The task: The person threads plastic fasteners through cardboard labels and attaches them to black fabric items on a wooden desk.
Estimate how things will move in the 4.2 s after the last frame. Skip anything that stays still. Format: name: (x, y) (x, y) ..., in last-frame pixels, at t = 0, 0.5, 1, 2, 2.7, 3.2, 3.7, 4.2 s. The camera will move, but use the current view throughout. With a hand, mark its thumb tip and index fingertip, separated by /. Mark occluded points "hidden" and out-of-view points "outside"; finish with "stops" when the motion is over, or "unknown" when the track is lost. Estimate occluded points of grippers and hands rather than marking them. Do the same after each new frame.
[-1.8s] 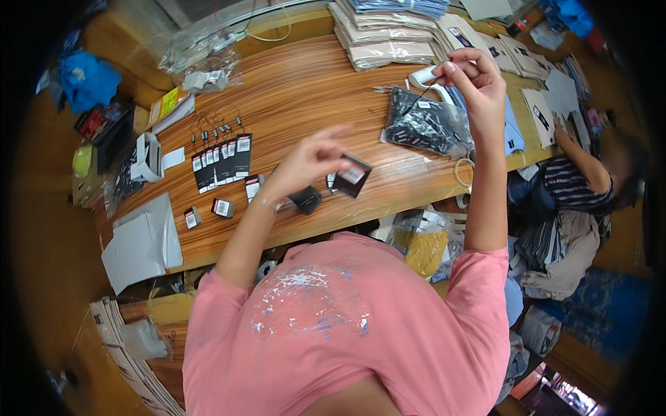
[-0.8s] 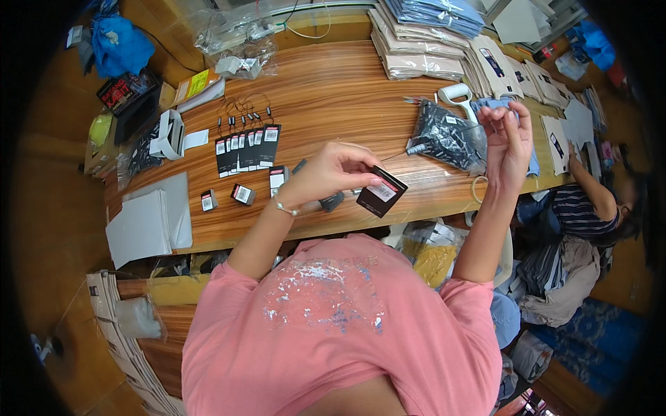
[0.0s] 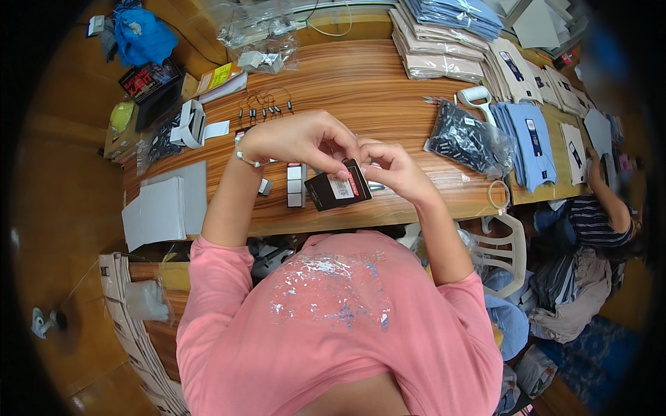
black hang tag with barcode label: (338, 186) (320, 178) (337, 152) (348, 153) (363, 138) (361, 141) (367, 139) (374, 144)
black string fastener: (370, 168) (355, 166) (387, 170) hidden hidden hidden (366, 172) (363, 157)
left hand: (343, 179)/(348, 172) (331, 170)/(335, 164) (337, 141)/(337, 135) (350, 143)/(347, 135) (357, 146)/(353, 138) (359, 149)/(357, 141) (361, 151)/(363, 138) (357, 149)/(363, 139)
right hand: (358, 170)/(356, 169) (357, 162)/(353, 168) (372, 143)/(369, 154) (364, 145)/(366, 152) (368, 144)/(377, 155) (367, 145)/(374, 155) (376, 145)/(375, 149) (373, 151)/(376, 139)

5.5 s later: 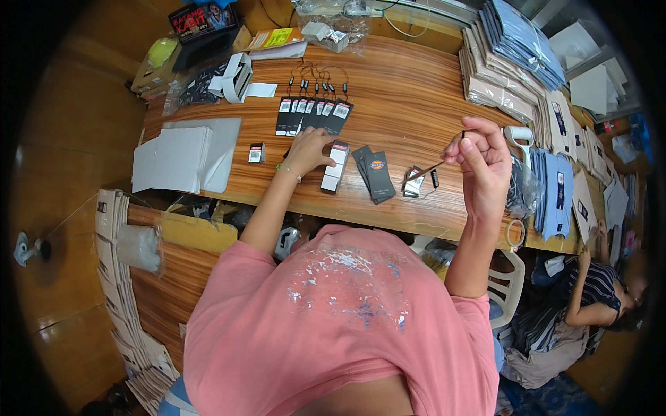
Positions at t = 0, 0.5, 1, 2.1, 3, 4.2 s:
black hang tag with barcode label: (418, 175) (385, 184) hidden (400, 172) (432, 187) (426, 126)
black string fastener: (434, 175) (396, 155) (412, 190) (424, 153) (436, 166) (440, 124)
white sectioned label card: (334, 166) (371, 156) (407, 150) (372, 103) (411, 187) (433, 128)
left hand: (332, 164)/(333, 139) (371, 144)/(369, 132) (399, 157)/(400, 142) (407, 155)/(417, 149) (432, 167)/(441, 142) (416, 117)/(417, 102)
right hand: (466, 137)/(463, 127) (399, 152)/(407, 143) (416, 154)/(424, 147) (444, 134)/(442, 133) (503, 116)/(496, 113) (504, 138)/(508, 127)

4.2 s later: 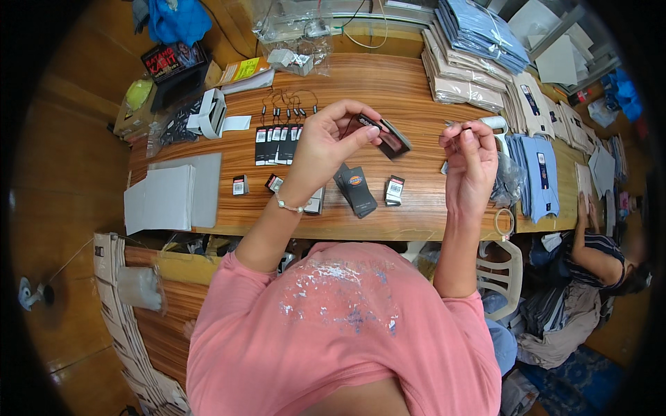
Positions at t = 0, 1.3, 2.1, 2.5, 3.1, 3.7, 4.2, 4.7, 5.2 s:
black hang tag with barcode label: (387, 137) (414, 168) (406, 151) (424, 165) (432, 212) (428, 203) (433, 200) (423, 200) (414, 203)
black string fastener: (401, 133) (409, 114) (412, 102) (428, 110) (426, 164) (425, 168) (426, 163) (429, 171) (431, 202)
white sectioned label card: (389, 140) (418, 171) (402, 154) (421, 167) (432, 215) (426, 205) (430, 202) (421, 202) hidden
left hand: (376, 131)/(376, 116) (412, 123)/(415, 110) (417, 114)/(418, 92) (425, 123)/(432, 98) (407, 168)/(411, 158) (406, 167)/(412, 161) (407, 162)/(415, 156) (413, 165)/(419, 159) (414, 196)/(417, 190)
right hand: (466, 134)/(469, 122) (472, 121)/(468, 114) (452, 127)/(452, 113) (448, 137)/(455, 121) (440, 172)/(441, 158) (436, 175)/(448, 146) (438, 169)/(448, 144) (441, 180)/(447, 162) (440, 207)/(447, 186)

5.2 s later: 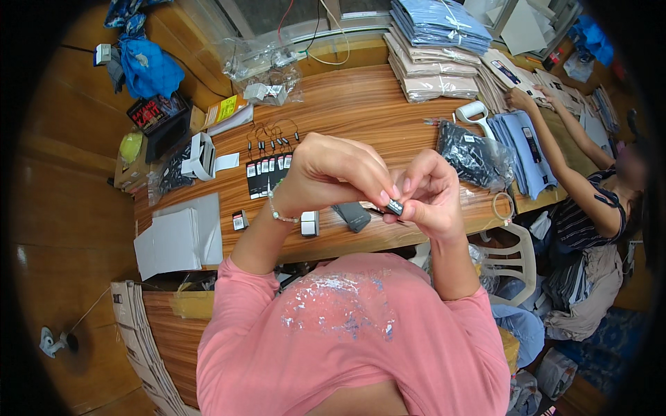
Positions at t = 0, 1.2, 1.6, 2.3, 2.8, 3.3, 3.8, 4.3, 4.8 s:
black hang tag with barcode label: (378, 211) (374, 213) (359, 179) (345, 173) (316, 161) (311, 168) stops
black string fastener: (394, 207) (383, 195) (363, 132) (314, 117) (303, 121) (307, 139) stops
white sectioned label card: hidden (373, 216) (376, 194) (353, 200) (319, 179) (310, 188) (316, 183) stops
left hand: (376, 205)/(376, 198) (373, 196)/(371, 187) (361, 141)/(369, 122) (307, 109)/(312, 100) (288, 92)/(290, 90) (292, 158)/(296, 137) (294, 179)/(290, 146) (273, 177)/(252, 164) (267, 172)/(244, 153)
right hand: (403, 210)/(409, 188) (394, 205)/(398, 196) (380, 168)/(360, 131) (341, 161)/(335, 145) (316, 146)/(316, 141) (316, 156)/(319, 151) (315, 155)/(316, 146) (319, 157)/(321, 143) (393, 170)/(394, 161)

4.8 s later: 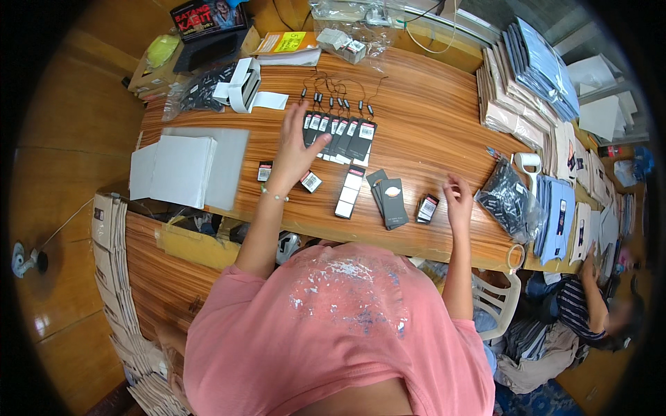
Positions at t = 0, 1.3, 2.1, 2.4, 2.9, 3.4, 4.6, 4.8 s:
black hang tag with logo: (393, 202) (403, 212) (405, 227) (408, 233) (439, 234) (404, 243) (404, 200) (412, 197)
small barcode label: (428, 208) (420, 214) (415, 224) (418, 232) (448, 235) (410, 244) (409, 199) (418, 200)
black string fastener: hidden hidden hidden (525, 219) (465, 209) (429, 211) (448, 230) (431, 234)
left hand: (327, 136)/(308, 103) (407, 203)/(405, 192) (412, 218)/(414, 204) (416, 225)/(417, 212) (447, 226)/(454, 216) (413, 239)/(418, 229) (407, 192)/(410, 176) (417, 194)/(418, 179)
right hand: (445, 185)/(449, 175) (423, 210)/(430, 200) (528, 231)/(530, 228) (524, 219)/(527, 219) (460, 214)/(462, 209) (436, 214)/(434, 206) (457, 222)/(454, 216) (443, 221)/(443, 209)

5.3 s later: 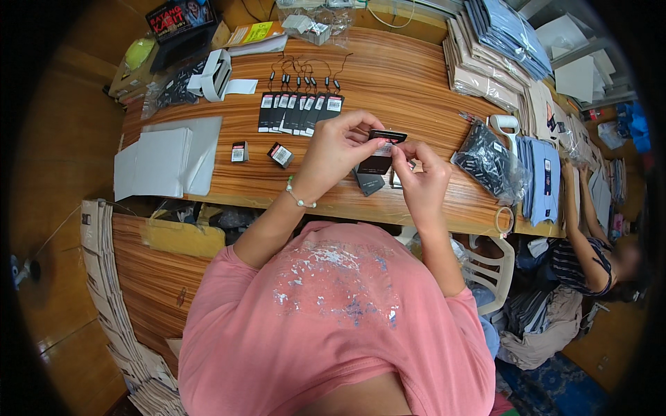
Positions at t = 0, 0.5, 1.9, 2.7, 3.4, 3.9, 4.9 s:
black hang tag with logo: (381, 150) (386, 146) (385, 142) (386, 142) (368, 128) (387, 172) (381, 183)
small barcode label: (383, 149) (389, 146) hidden hidden hidden (392, 169) hidden
black string fastener: (395, 175) (392, 176) (393, 175) (393, 174) (395, 173) (406, 154) (376, 157)
white sectioned label card: (321, 157) (321, 157) (321, 157) (321, 157) (321, 157) (321, 157) (343, 164)
left hand: (383, 143)/(380, 130) (389, 149)/(387, 138) (384, 149)/(384, 138) (382, 149)/(385, 140) (382, 161)/(388, 155) (388, 153)/(397, 131) (340, 146)/(334, 145)
right hand: (398, 150)/(400, 152) (400, 151)/(404, 154) (392, 146)/(390, 148) (394, 148)/(391, 145) (408, 143)/(402, 142) (471, 116)/(463, 111) (373, 157)/(375, 139)

